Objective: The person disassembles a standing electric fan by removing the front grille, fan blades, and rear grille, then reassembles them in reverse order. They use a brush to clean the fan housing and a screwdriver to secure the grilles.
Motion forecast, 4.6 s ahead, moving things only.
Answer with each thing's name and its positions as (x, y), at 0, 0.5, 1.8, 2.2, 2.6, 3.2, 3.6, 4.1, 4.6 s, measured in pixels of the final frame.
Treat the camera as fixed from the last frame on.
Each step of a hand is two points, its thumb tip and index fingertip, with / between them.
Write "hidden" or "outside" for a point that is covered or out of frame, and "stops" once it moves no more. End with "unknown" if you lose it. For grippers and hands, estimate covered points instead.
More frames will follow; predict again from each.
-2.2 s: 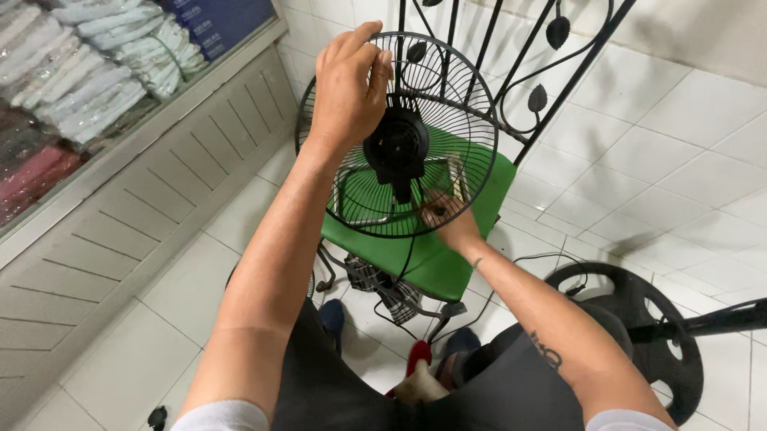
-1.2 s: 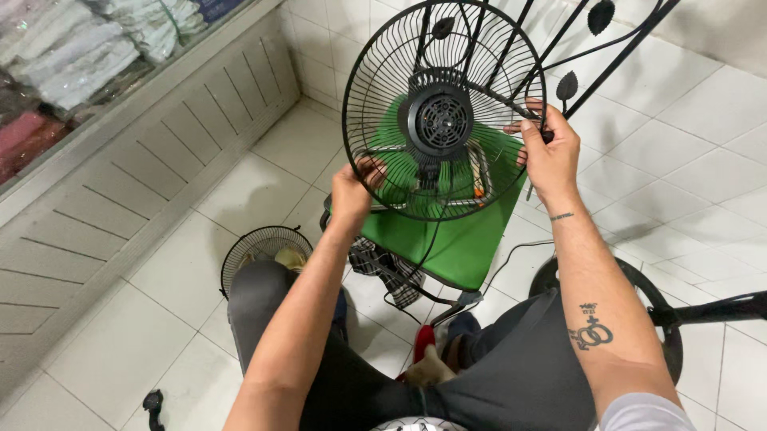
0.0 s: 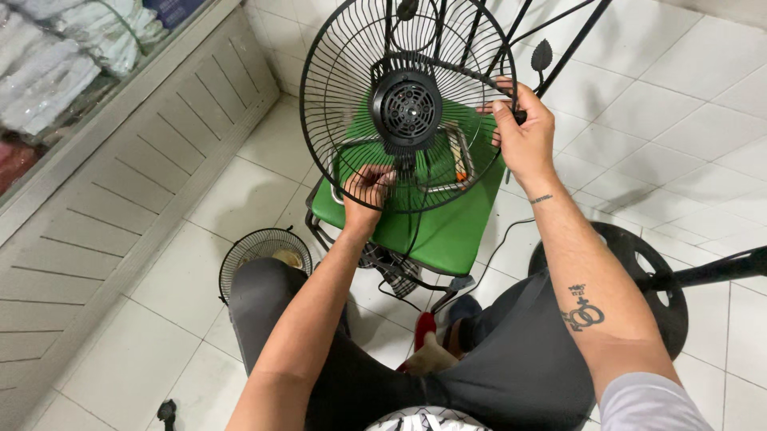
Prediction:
black-handled screwdriver: (516, 129) (502, 155) (464, 204) (466, 206) (467, 208) stops
left hand: (390, 175)/(390, 172) (390, 176)/(391, 171) (388, 176)/(387, 172) (371, 170)/(371, 164) (382, 177)/(375, 173) (390, 180)/(385, 176) (388, 177)/(381, 173) stops
right hand: (496, 102)/(495, 84) (492, 115)/(489, 95) (457, 181)/(432, 170) stops

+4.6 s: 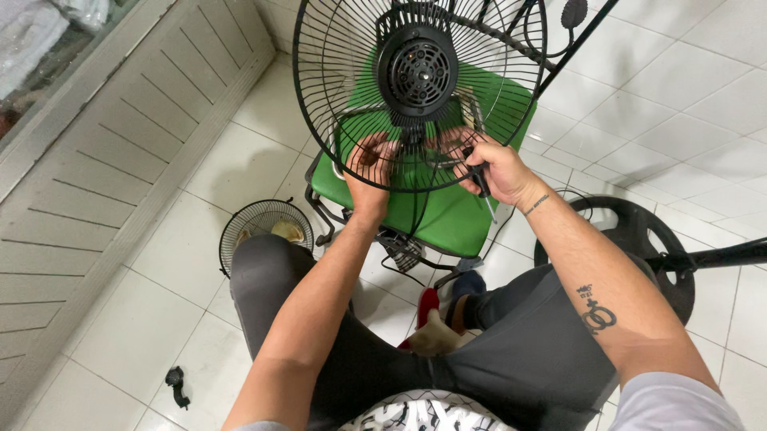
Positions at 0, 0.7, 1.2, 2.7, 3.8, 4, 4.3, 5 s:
black electric fan with rear grille and chrome stand: (418, 73) (416, 74) (416, 74) (413, 73) (402, 75) (399, 74) (395, 71) (398, 79)
left hand: (393, 148)/(383, 137) (390, 146)/(375, 131) (391, 149)/(382, 133) (395, 147)/(384, 136) (387, 146)/(388, 154) (389, 148)/(387, 152) (390, 148)/(388, 149) (380, 144)/(373, 134)
right hand: (472, 157)/(448, 144) (472, 157)/(446, 143) (473, 155)/(453, 145) (470, 156)/(444, 143) (463, 156)/(437, 144) (456, 150)/(435, 145) (455, 156)/(435, 139) (452, 159)/(444, 156)

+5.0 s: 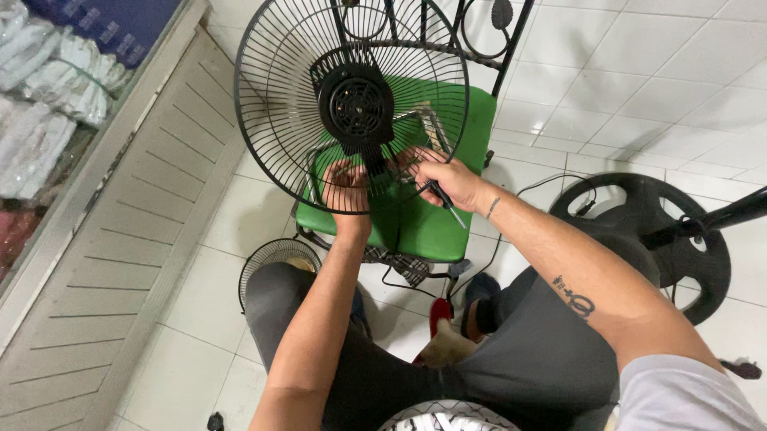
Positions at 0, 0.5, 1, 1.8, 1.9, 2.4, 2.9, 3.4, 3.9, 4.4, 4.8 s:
black-handled screwdriver: (445, 200) (445, 197) (444, 199) (447, 204) (448, 206) (461, 210) (478, 179) (434, 137) (431, 144) (434, 150) (432, 153)
right hand: (419, 172)/(412, 170) (424, 172)/(413, 166) (423, 171)/(407, 162) (416, 177)/(406, 165) (416, 178)/(407, 168) (414, 180)/(407, 173) (457, 174)/(431, 158) (445, 124)/(438, 123) (447, 132)/(437, 125) (441, 151)/(433, 146) (434, 159)/(429, 149)

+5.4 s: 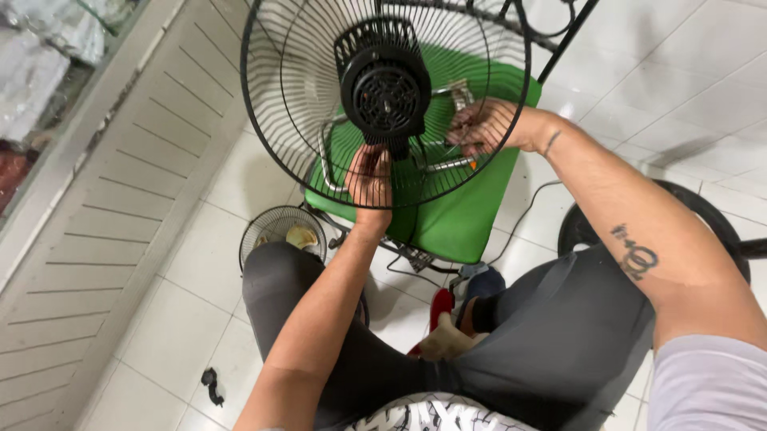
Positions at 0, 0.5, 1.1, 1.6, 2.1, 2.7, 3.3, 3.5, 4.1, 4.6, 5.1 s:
black electric fan with rear grille and chrome stand: (387, 96) (386, 96) (386, 90) (383, 95) (388, 97) (391, 85) (392, 85) (392, 85) (386, 77) (433, 35) (441, 27)
black-handled screwdriver: (448, 141) (453, 141) (449, 135) (446, 142) (449, 145) (485, 122) (490, 142) (486, 144) (503, 124) (567, 144) (696, 6)
wooden paintbrush with orange tip: (465, 129) (465, 129) (465, 129) (465, 129) (465, 129) (465, 129) (465, 129) (465, 129) (474, 108) (550, 121) outside
left hand: (386, 155)/(381, 147) (387, 156)/(382, 145) (387, 150)/(384, 143) (386, 154)/(385, 156) (387, 159)/(387, 151) (383, 163)/(382, 147) (277, 158)/(308, 105) (312, 139)/(310, 108) (305, 130)/(303, 98) (335, 52)/(347, 20) (335, 43)/(346, 20)
right hand: (465, 141)/(456, 124) (466, 137)/(453, 121) (463, 133)/(452, 125) (452, 141)/(446, 124) (451, 149)/(447, 132) (472, 143)/(488, 121) (478, 163)/(485, 112) (474, 162)/(479, 113) (502, 137)/(515, 119) (563, 159)/(568, 166) (645, 29)/(666, 27)

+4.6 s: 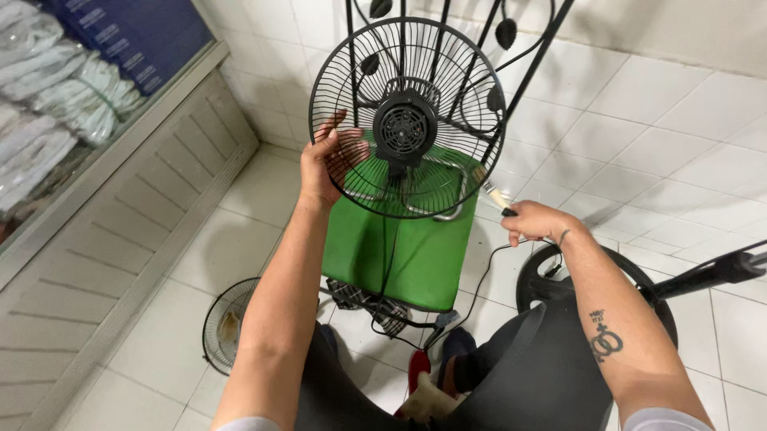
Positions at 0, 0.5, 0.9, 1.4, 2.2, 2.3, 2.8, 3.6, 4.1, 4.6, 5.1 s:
black electric fan with rear grille and chrome stand: (405, 126) (410, 121) (403, 115) (405, 113) (412, 112) stops
black-handled screwdriver: (507, 212) (571, 119) (508, 111) (528, 105) (475, 116) (465, 150) (413, 227) (421, 208) (470, 151) (395, 103) (419, 94)
wooden paintbrush with orange tip: (493, 192) (605, 77) (547, 73) (555, 59) (456, 83) (456, 120) (417, 197) (409, 182) (450, 116) (387, 64) (407, 64)
left hand: (333, 131)/(343, 112) (333, 125)/(340, 112) (328, 134)/(339, 123) (324, 138)/(331, 125) (349, 155)/(343, 131) (351, 156)/(344, 131) (351, 152)/(344, 131) (345, 149)/(336, 128) (343, 153)/(336, 132) (334, 148)/(332, 129) (336, 147)/(330, 125)
right hand: (506, 223)/(510, 229) (544, 130)/(556, 129) (487, 109)/(501, 113) (509, 87)/(518, 101) (477, 112)/(471, 96) (472, 153)/(461, 139) (439, 224)/(417, 202) (422, 195)/(416, 175) (462, 139)/(464, 123) (396, 98)/(388, 62) (418, 89)/(407, 62)

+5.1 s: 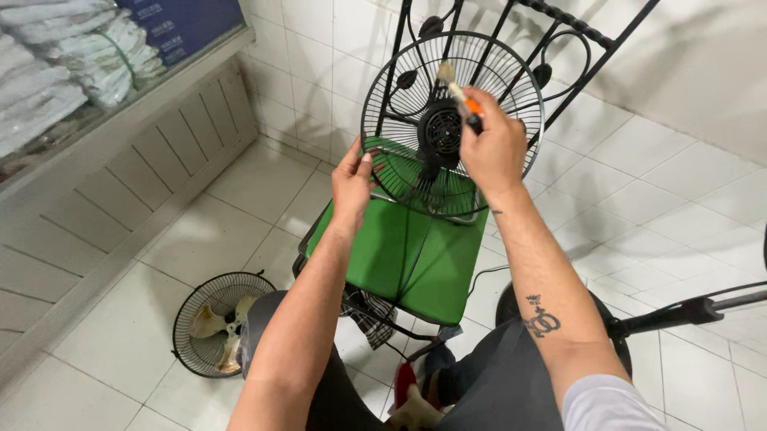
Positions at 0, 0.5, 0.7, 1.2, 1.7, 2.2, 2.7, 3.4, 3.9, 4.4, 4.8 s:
black-handled screwdriver: (470, 119) (474, 139) (510, 150) (510, 183) (524, 120) (520, 175) (494, 240) (471, 246) (275, 272) (275, 301) (270, 322)
wooden paintbrush with orange tip: (459, 91) (464, 118) (499, 129) (469, 165) (480, 114) (479, 199) (453, 246) (424, 231) stops
left hand: (368, 156)/(363, 135) (370, 159)/(364, 136) (371, 161)/(363, 137) (369, 166)/(358, 138) (372, 170)/(362, 142) (366, 167)/(354, 143) (334, 172)/(325, 153) (254, 171)/(251, 156) (187, 236)/(185, 227) (236, 323)/(220, 319) (254, 330)/(230, 327)
right hand: (468, 114)/(466, 90) (489, 147)/(476, 120) (514, 151)/(509, 130) (490, 174)/(490, 161) (506, 114)/(509, 109) (512, 179)/(514, 180) (480, 249)/(474, 242) (458, 242)/(467, 234) (269, 276)/(279, 274) (273, 307)/(275, 307) (280, 319)/(279, 321)

